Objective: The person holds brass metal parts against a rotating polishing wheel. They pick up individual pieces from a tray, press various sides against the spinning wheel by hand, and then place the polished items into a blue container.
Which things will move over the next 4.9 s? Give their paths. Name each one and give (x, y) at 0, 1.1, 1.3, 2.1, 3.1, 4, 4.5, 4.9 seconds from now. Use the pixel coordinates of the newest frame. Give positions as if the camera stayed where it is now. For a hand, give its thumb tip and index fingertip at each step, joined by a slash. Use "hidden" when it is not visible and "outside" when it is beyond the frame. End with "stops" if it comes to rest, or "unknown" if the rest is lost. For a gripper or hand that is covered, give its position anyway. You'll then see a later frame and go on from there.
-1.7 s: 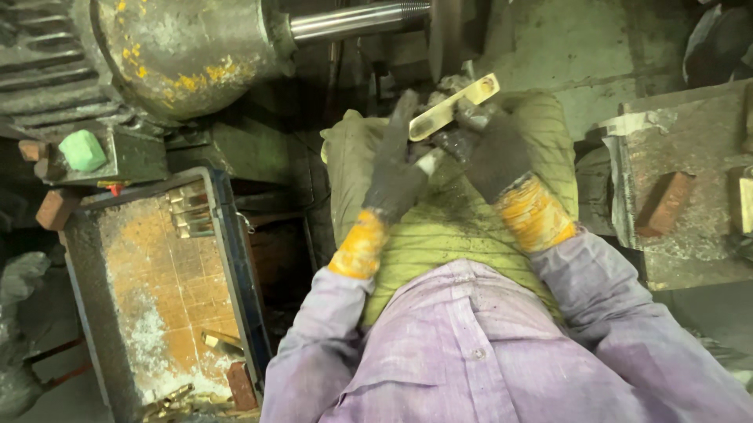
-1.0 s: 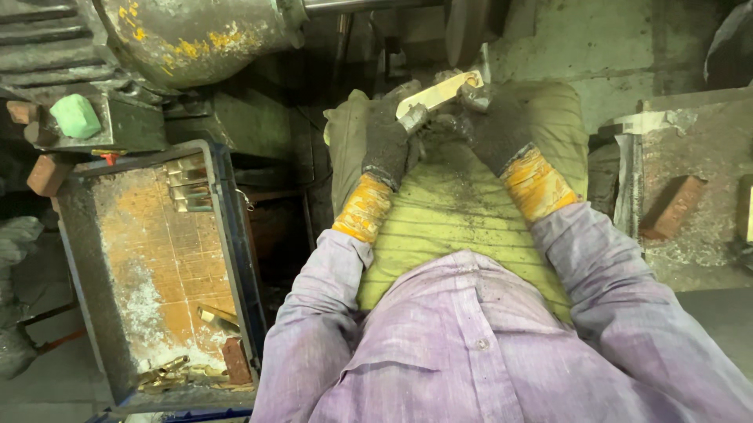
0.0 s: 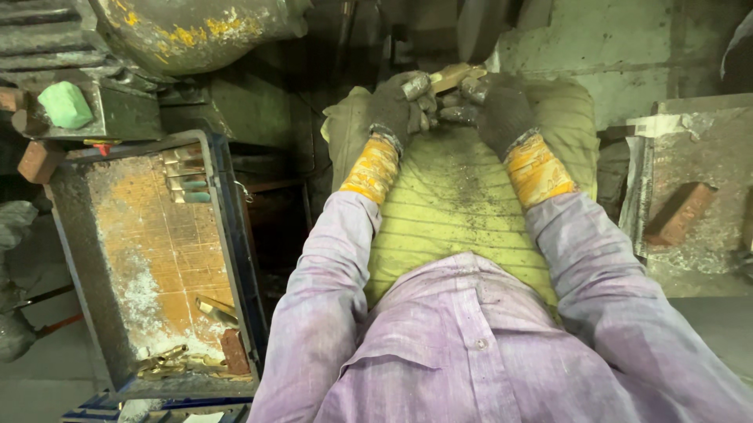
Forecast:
brass door handle: (453, 78) (454, 81) (455, 82) (457, 120) (452, 76) (458, 76) (451, 75) (462, 78)
left hand: (421, 74)/(431, 82) (421, 69)/(431, 84) (422, 69)/(430, 85) (432, 126)/(414, 101) (429, 87)/(429, 69) (449, 85)/(439, 74) (441, 81)/(435, 73) (447, 86)/(437, 81)
right hand: (456, 104)/(459, 94) (489, 114)/(472, 96) (492, 115)/(470, 91) (497, 132)/(478, 116) (477, 88)/(472, 79) (474, 84)/(470, 82) (472, 82)/(470, 73) (480, 87)/(474, 80)

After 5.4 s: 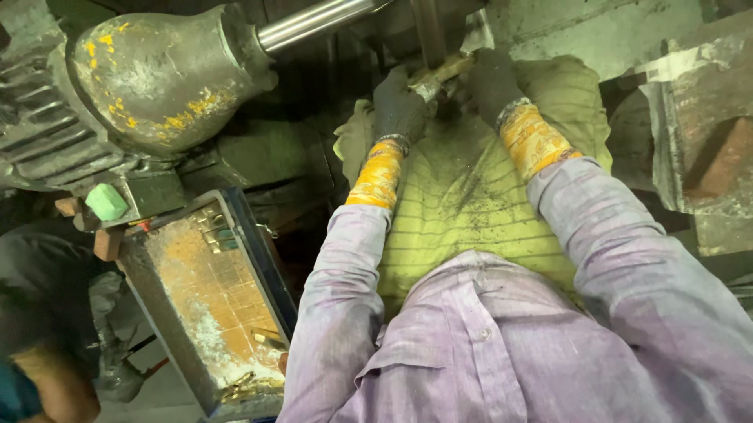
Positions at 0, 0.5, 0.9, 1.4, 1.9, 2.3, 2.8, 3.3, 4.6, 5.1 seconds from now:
brass door handle: (445, 73) (437, 73) (431, 75) (472, 83) (473, 84) (467, 87) (438, 90) (418, 89) (445, 83) (465, 101)
reddish-brown polishing compound bar: (721, 159) (721, 159) (721, 159) (721, 159) (750, 135) (728, 131) (537, 69) (448, 108) (732, 175) (732, 175)
left hand: (428, 87)/(421, 78) (421, 90)/(417, 77) (416, 90)/(414, 75) (447, 95)/(451, 87) (451, 91)/(454, 84) (447, 93)/(449, 83) (421, 95)/(419, 86) (418, 90)/(408, 81) (430, 93)/(433, 89) (475, 154)/(461, 136)
right hand: (463, 70)/(461, 65) (460, 67)/(453, 62) (451, 70)/(448, 69) (616, 49)/(632, 29) (719, 144)/outside (718, 134)/outside (538, 67)/(522, 47) (455, 97)/(440, 99) (697, 98)/(747, 68) (468, 113)/(455, 128)

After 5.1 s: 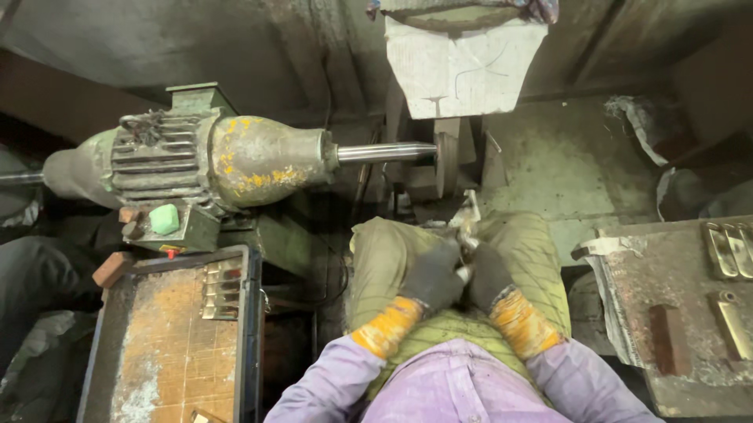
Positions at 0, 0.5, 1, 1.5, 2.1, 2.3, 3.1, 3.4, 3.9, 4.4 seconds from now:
brass door handle: (466, 229) (471, 224) (459, 232) (457, 234) (453, 216) (454, 213) (448, 213) (449, 211) (446, 210) (453, 213)
left hand: (471, 266)/(461, 252) (390, 219)/(374, 213) (381, 217)/(377, 213) (428, 205)/(444, 202) (421, 191)/(431, 208) (422, 192)/(428, 208) (421, 194)/(433, 208) (419, 198)/(432, 199) (424, 194)/(431, 205) (428, 198)/(443, 204)
right hand: (465, 240)/(454, 248) (473, 240)/(460, 241) (472, 238)/(466, 248) (465, 253)/(458, 233) (451, 231)/(468, 220) (450, 226)/(465, 211) (443, 222)/(459, 208) (444, 223)/(462, 207) (438, 226)/(457, 211) (450, 227)/(463, 215)

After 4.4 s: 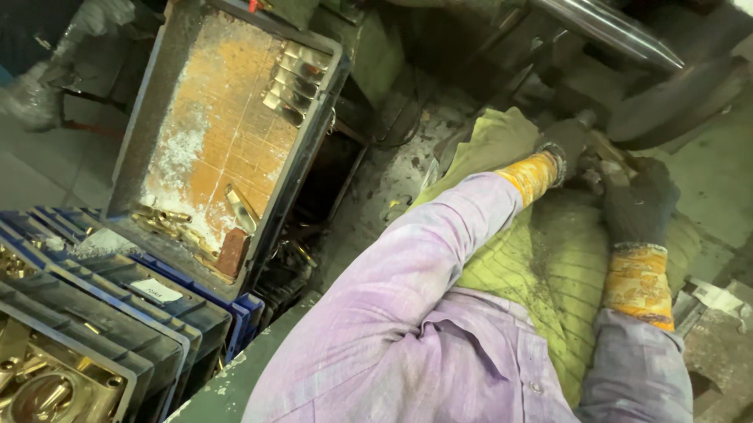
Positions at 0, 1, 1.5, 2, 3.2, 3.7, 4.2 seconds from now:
brass door handle: (609, 153) (594, 140) (611, 144) stops
left hand: (588, 116)/(596, 134) (577, 124)/(572, 118) (584, 142)/(582, 129) (587, 93)/(591, 123) (596, 94)/(599, 122) (599, 123)/(597, 127) (595, 106)/(583, 97)
right hand: (607, 167)/(631, 164) (600, 150)/(633, 159) (615, 154)/(640, 156) (619, 148)/(643, 151) (618, 152)/(641, 155) (618, 145)/(640, 157) (622, 140)/(646, 148)

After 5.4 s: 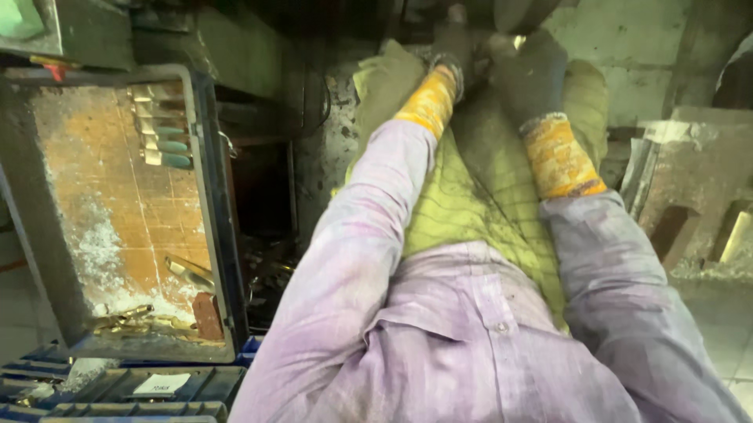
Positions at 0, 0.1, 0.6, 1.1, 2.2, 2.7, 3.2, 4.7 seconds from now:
brass door handle: (504, 43) (508, 46) (523, 104) (519, 107) (522, 115) (527, 89) (500, 58) (513, 57)
left hand: (457, 5)/(474, 20) (463, 11)/(483, 26) (507, 56)/(507, 51) (509, 66)/(513, 47) (514, 63)/(530, 28) (501, 34)/(509, 54) (463, 13)/(480, 39) (481, 13)/(481, 38)
right hand: (497, 39)/(509, 55) (497, 44)/(510, 57) (477, 162)/(518, 137) (480, 166)/(525, 137) (486, 166)/(528, 139) (513, 116)/(541, 94) (491, 71)/(513, 70) (505, 60)/(520, 60)

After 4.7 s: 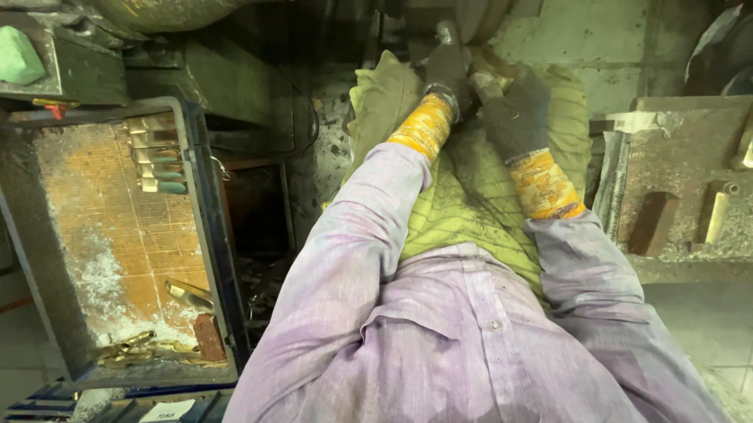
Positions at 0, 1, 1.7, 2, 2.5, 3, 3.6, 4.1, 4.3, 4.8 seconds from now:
brass door handle: (489, 71) (488, 74) (491, 77) (492, 76) (488, 76) (476, 61) (500, 91) (499, 98) (501, 98) (521, 105)
left hand: (458, 32)/(460, 54) (465, 41)/(448, 14) (449, 25)/(453, 48) (464, 35)/(444, 33) (454, 30)/(450, 47) (444, 21)/(465, 37) (495, 50)/outside (493, 49)/outside (493, 48)/outside (483, 36)/(509, 24)
right hand: (478, 74)/(493, 73) (476, 75)/(492, 75) (479, 76)/(492, 74) (478, 74)/(492, 74) (476, 72)/(487, 79) (471, 93)/(477, 100) (450, 157)/(498, 129) (452, 158)/(503, 150) (455, 154)/(504, 132) (500, 139)/(539, 107)

